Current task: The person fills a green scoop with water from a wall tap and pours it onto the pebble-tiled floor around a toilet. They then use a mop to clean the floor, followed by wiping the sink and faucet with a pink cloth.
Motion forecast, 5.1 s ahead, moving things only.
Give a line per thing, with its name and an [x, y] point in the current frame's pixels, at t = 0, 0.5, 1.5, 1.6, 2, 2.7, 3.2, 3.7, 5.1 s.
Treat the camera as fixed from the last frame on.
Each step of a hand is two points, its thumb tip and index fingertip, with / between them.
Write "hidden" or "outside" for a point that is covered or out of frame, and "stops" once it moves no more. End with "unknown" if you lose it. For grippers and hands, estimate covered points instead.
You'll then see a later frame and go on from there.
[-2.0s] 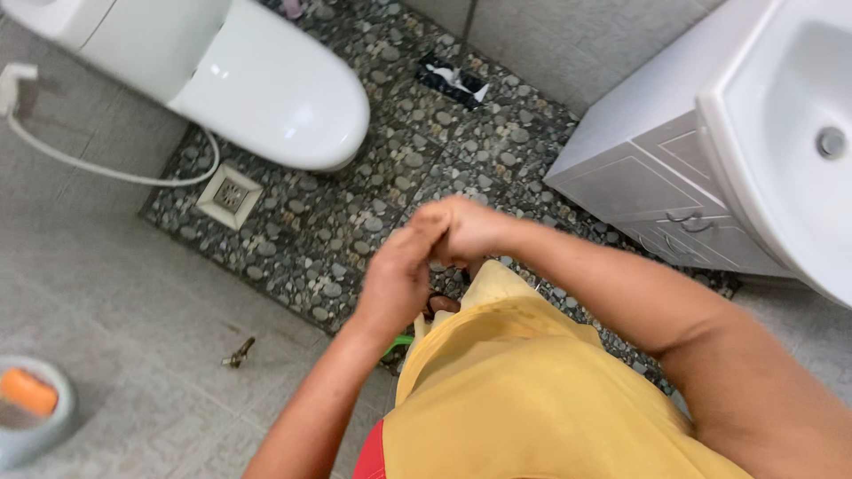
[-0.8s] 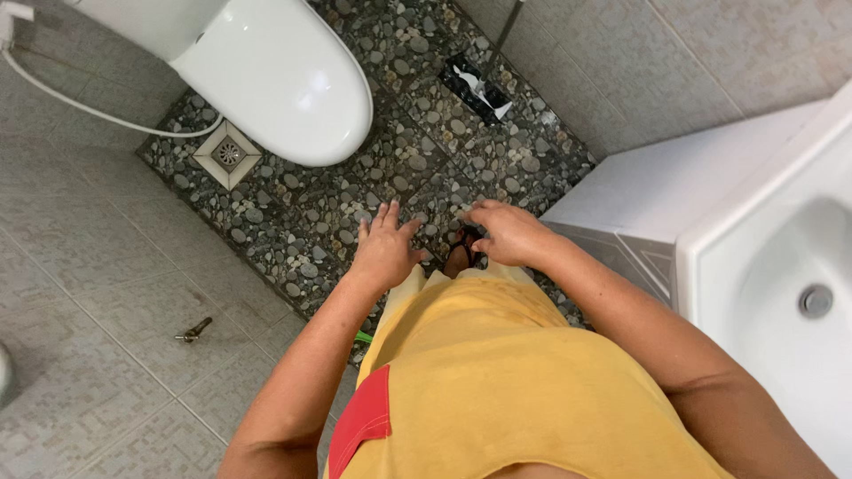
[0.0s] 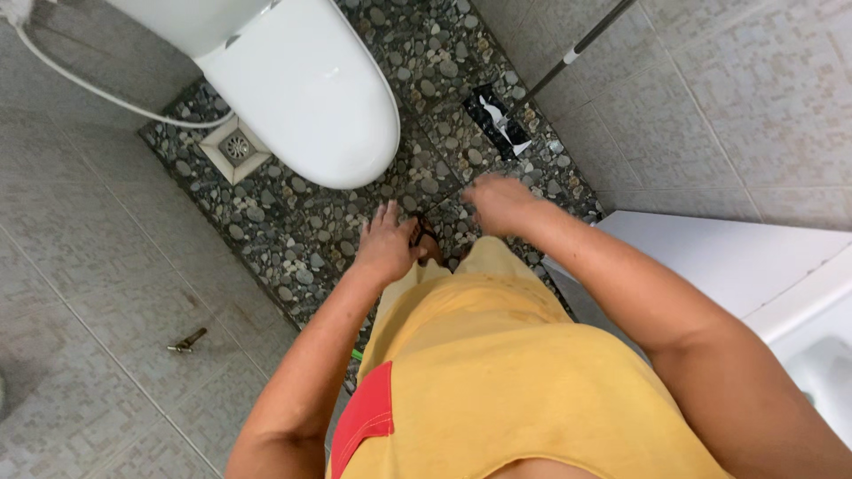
flat mop with metal handle: [570, 57] [563, 70] [541, 65] [539, 62] [515, 56] [546, 33] [562, 32] stops
left hand: [423, 252]/[414, 216] [465, 202]/[451, 170] [476, 174]/[454, 151] [477, 173]/[456, 150] [477, 171]/[456, 149] [473, 166]/[450, 143] [474, 149]/[450, 120] [462, 125]/[443, 101] [415, 41]/[427, 6]
right hand: [479, 222]/[468, 199] [580, 51]/[585, 40] [585, 13]/[584, 11] [583, 1]/outside outside outside outside [528, 22]/[513, 24] [443, 68]/[434, 44]

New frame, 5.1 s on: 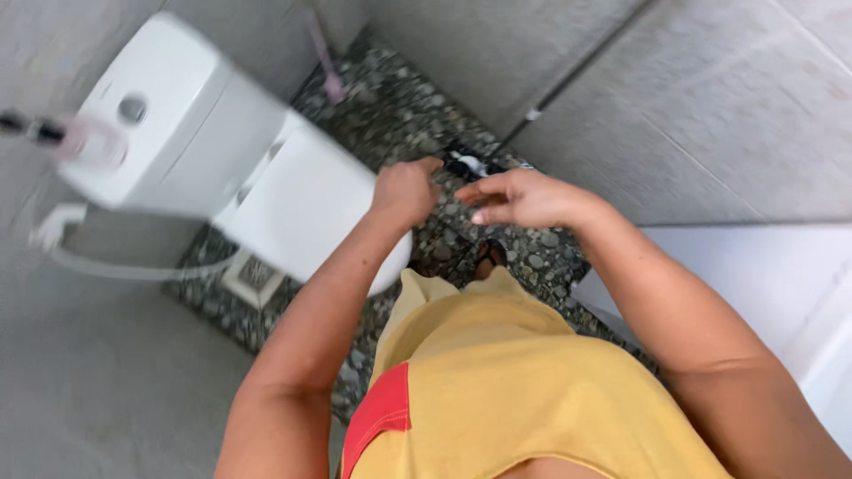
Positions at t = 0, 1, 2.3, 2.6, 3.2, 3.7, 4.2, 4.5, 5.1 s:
pink cloth: hidden hidden hidden hidden [756, 164] [643, 267] [652, 386] [729, 464] outside

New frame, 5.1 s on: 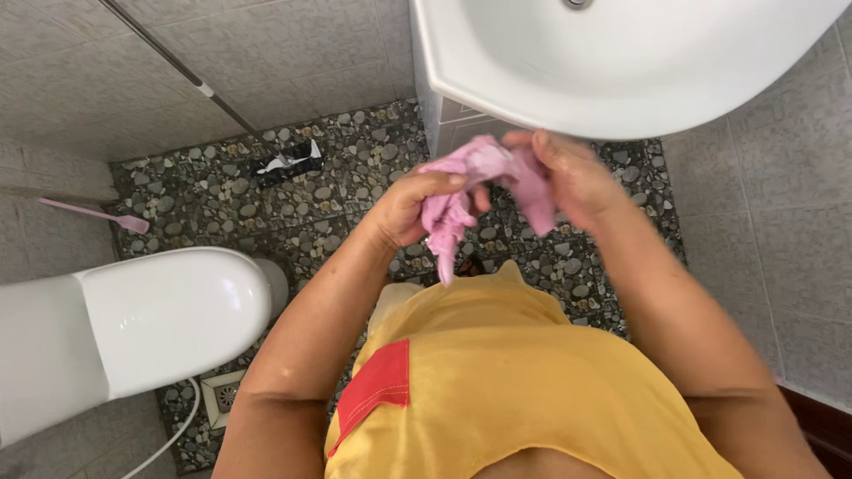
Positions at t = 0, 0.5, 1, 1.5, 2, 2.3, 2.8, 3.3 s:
pink cloth: [477, 180] [495, 156] [555, 118] [582, 149] [571, 190] [623, 173] [600, 78] [647, 43]
left hand: [456, 177]/[488, 167] [438, 137]/[484, 126] [400, 142]/[432, 135] [461, 168]/[478, 130] [517, 209]/[533, 142] [611, 228]/[623, 124] [594, 73]/[600, 46] [644, 20]/outside
right hand: [535, 134]/[509, 137] [581, 102]/[577, 120] [703, 67]/[695, 87] [609, 125]/[603, 88] [604, 181]/[598, 170] [636, 177]/[620, 153] [650, 111]/[632, 91] [679, 1]/[620, 7]

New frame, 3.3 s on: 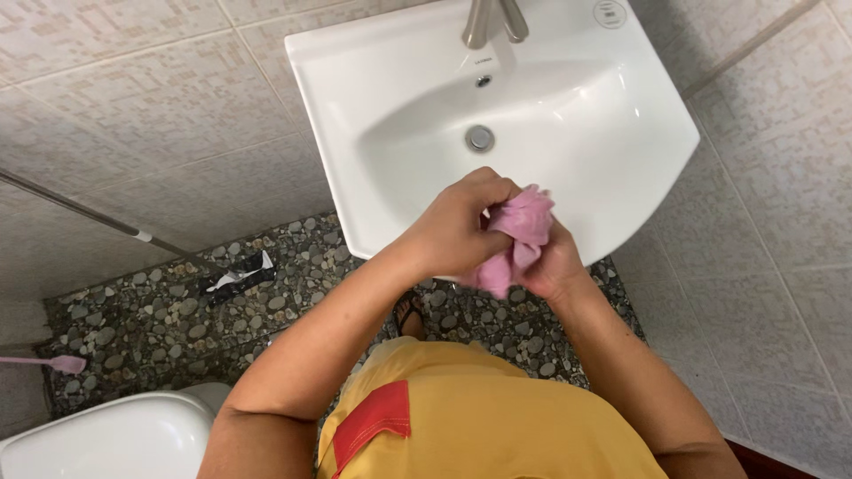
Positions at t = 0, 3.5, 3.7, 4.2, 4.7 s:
pink cloth: [519, 237] hidden [556, 1] [552, 1] [554, 12]
left hand: [506, 237]/[517, 206] [467, 141]/[452, 129] [463, 143]/[447, 131] [467, 138]/[451, 125] [449, 139]/[436, 125]
right hand: [542, 194]/[499, 191] [535, 8]/[524, 2] [525, 7]/[516, 2] [520, 6]/[518, 3] outside

